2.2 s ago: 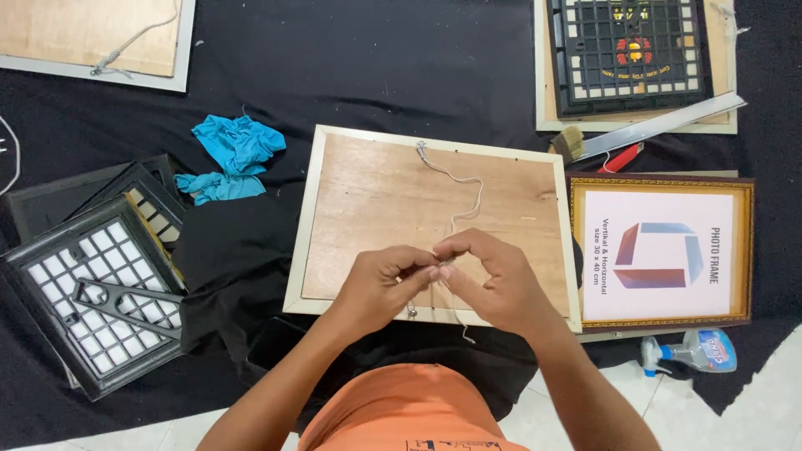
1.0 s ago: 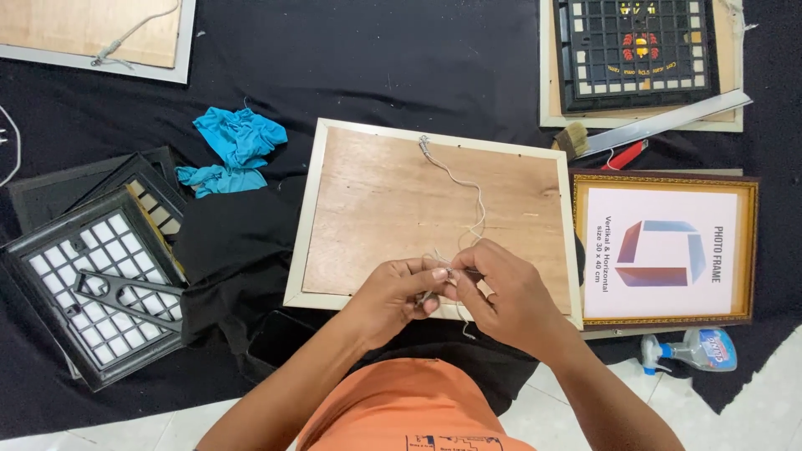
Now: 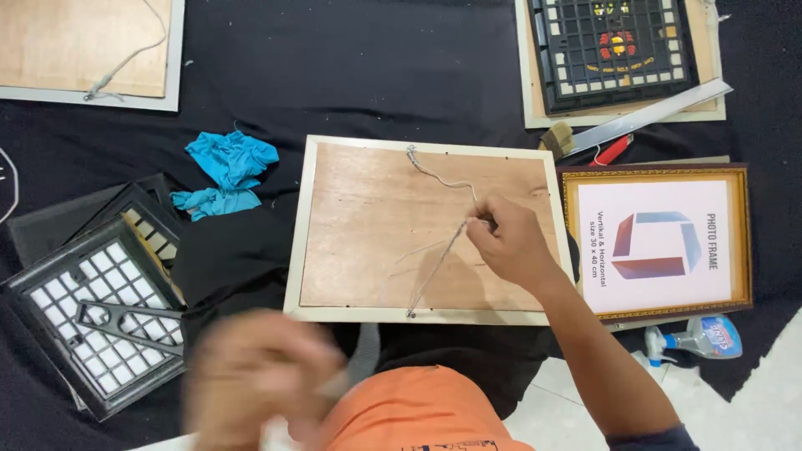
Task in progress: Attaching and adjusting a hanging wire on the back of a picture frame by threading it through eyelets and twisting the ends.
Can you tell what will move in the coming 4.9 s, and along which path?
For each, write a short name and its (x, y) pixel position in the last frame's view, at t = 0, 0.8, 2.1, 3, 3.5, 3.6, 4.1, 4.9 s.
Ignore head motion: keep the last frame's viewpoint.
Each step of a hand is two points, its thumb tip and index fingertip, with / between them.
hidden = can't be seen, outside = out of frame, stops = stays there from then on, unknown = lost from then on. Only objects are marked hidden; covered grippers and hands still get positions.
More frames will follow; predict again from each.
light gray hanging wire: (464, 224) (449, 225) (450, 251) (453, 257) (447, 243) (451, 230) stops
left hand: (269, 370)/(271, 349) (422, 252)/(423, 240) (429, 265)/(433, 271) (453, 269)/(453, 261) (449, 255)/(447, 255) (443, 247)/(441, 248) (434, 254)/(436, 248) (434, 260)/(438, 256)
right hand: (473, 225)/(473, 226) (460, 222)/(455, 222) (457, 245)/(453, 248) (460, 248)/(446, 255) (452, 255)/(452, 243) (439, 268)/(457, 247) (437, 262)/(441, 255) (449, 250)/(446, 247)

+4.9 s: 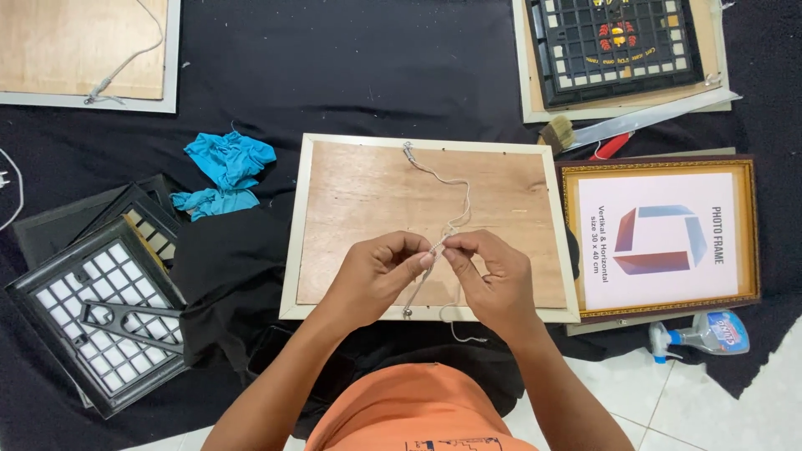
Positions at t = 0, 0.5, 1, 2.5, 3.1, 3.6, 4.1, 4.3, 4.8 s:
light gray hanging wire: (447, 232) (442, 231) (446, 232) (444, 232) (432, 229) (424, 228) (426, 231) (425, 232) (425, 223)
left hand: (430, 258)/(434, 255) (423, 254)/(428, 249) (424, 261)/(428, 256) (432, 276)/(435, 272) (425, 258)/(434, 252) (405, 243)/(409, 244) (401, 247)/(403, 247) (405, 252)/(408, 252) (410, 267)/(413, 261)
right hand: (444, 249)/(442, 246) (413, 285)/(409, 276) (421, 272)/(426, 289) (482, 274)/(467, 284) (429, 249)/(424, 255) (402, 271)/(411, 260) (404, 265)/(411, 261) (407, 266)/(411, 262) (416, 263)/(411, 254)

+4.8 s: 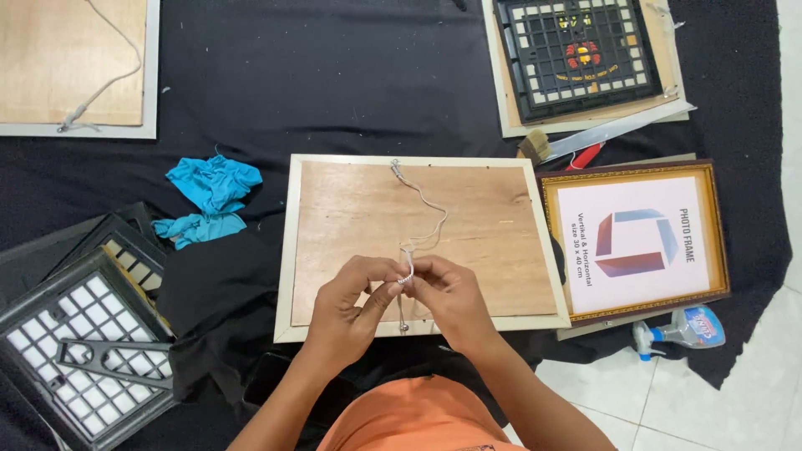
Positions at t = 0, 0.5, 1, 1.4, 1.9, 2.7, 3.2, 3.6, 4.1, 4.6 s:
left hand: (400, 288)/(402, 282) (387, 284)/(398, 283) (385, 277)/(391, 279) (385, 279)/(389, 280) (387, 286)/(392, 286) (388, 282)/(391, 279) (392, 285)/(395, 282) (388, 282)/(394, 280) stops
right hand: (404, 283)/(399, 275) (405, 287)/(402, 279) (370, 309)/(389, 301) (399, 294)/(396, 304) (421, 283)/(414, 289) (374, 310)/(393, 304) (387, 296)/(398, 305) (400, 299)/(399, 306) (428, 304)/(437, 317) (472, 240)/(482, 264)

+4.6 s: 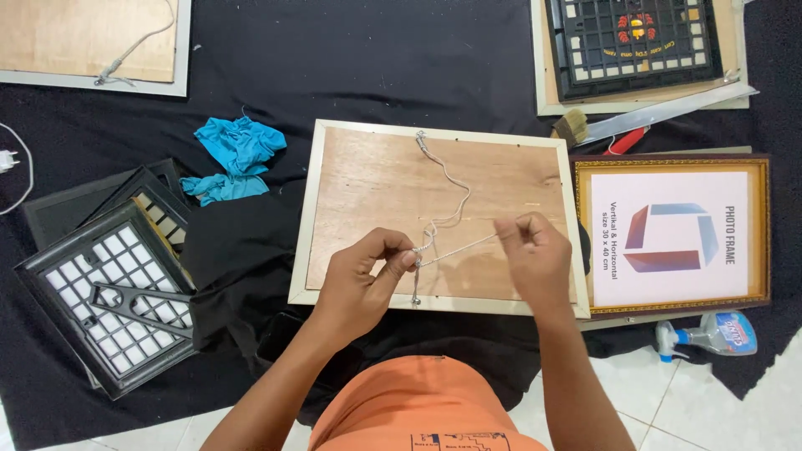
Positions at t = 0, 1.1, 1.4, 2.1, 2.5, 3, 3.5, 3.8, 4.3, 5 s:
left hand: (412, 251)/(417, 254) (420, 251)/(422, 252) (415, 248)/(421, 249) (418, 260)/(426, 257) (417, 257)/(423, 258) (426, 260)/(433, 257) (407, 255)/(416, 250) (411, 252)/(419, 248) (411, 258)/(415, 260) (412, 254)/(416, 255)
right hand: (503, 218)/(512, 244) (399, 282)/(405, 266) (417, 270)/(411, 265) (420, 270)/(421, 262) (446, 295)/(444, 304) (419, 262)/(418, 262) (417, 290)/(424, 280) (410, 283)/(413, 296) (428, 273)/(422, 270) (447, 270)/(442, 279)

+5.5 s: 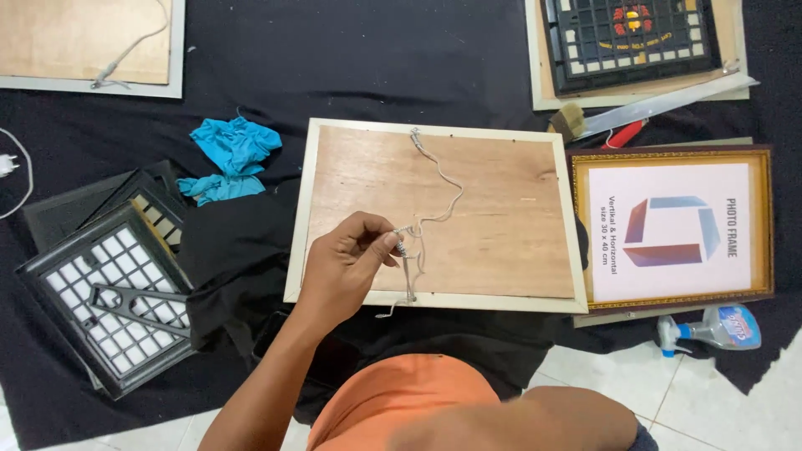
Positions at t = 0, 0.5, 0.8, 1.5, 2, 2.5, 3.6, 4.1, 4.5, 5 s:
light gray hanging wire: (416, 228) (407, 227) (409, 224) (402, 218) (405, 218) (408, 211) (420, 216) (403, 213) (404, 217) (407, 220)
left hand: (394, 233)/(397, 235) (392, 225)/(394, 227) (400, 216)/(403, 219) (388, 203)/(391, 204) (389, 200)/(393, 200) (397, 194)/(402, 193) (412, 202)/(414, 201) (392, 195)/(394, 193) (400, 201)/(403, 201) (402, 205)/(405, 206)
right hand: (367, 428)/(354, 410) (409, 252)/(406, 243) (415, 240)/(408, 229) (394, 239)/(391, 225) (413, 238)/(416, 214) (415, 240)/(421, 214) (437, 210)/(432, 222) (461, 198)/(460, 206) (410, 229)/(409, 232) (409, 227)/(408, 235)

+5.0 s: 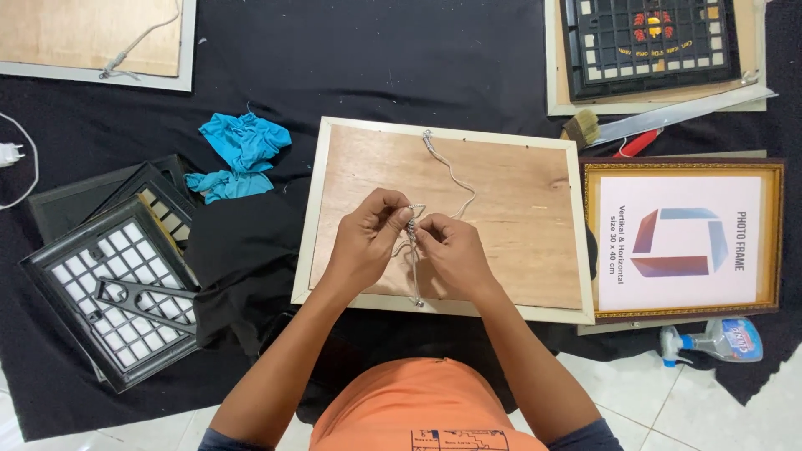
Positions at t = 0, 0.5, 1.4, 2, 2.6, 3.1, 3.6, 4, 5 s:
left hand: (408, 211)/(412, 211) (410, 213)/(414, 212) (402, 209)/(403, 207) (398, 211)/(401, 209) (392, 210)/(397, 210) (411, 229)/(415, 228) (404, 225)/(408, 225) (406, 222)/(409, 222) (413, 229)/(418, 230)
right hand: (415, 231)/(413, 239) (436, 207)/(433, 219) (403, 233)/(405, 227) (404, 230)/(414, 225) (409, 261)/(410, 269) (427, 235)/(421, 237) (415, 235)/(421, 228) (398, 251)/(413, 268) (431, 255)/(424, 264)

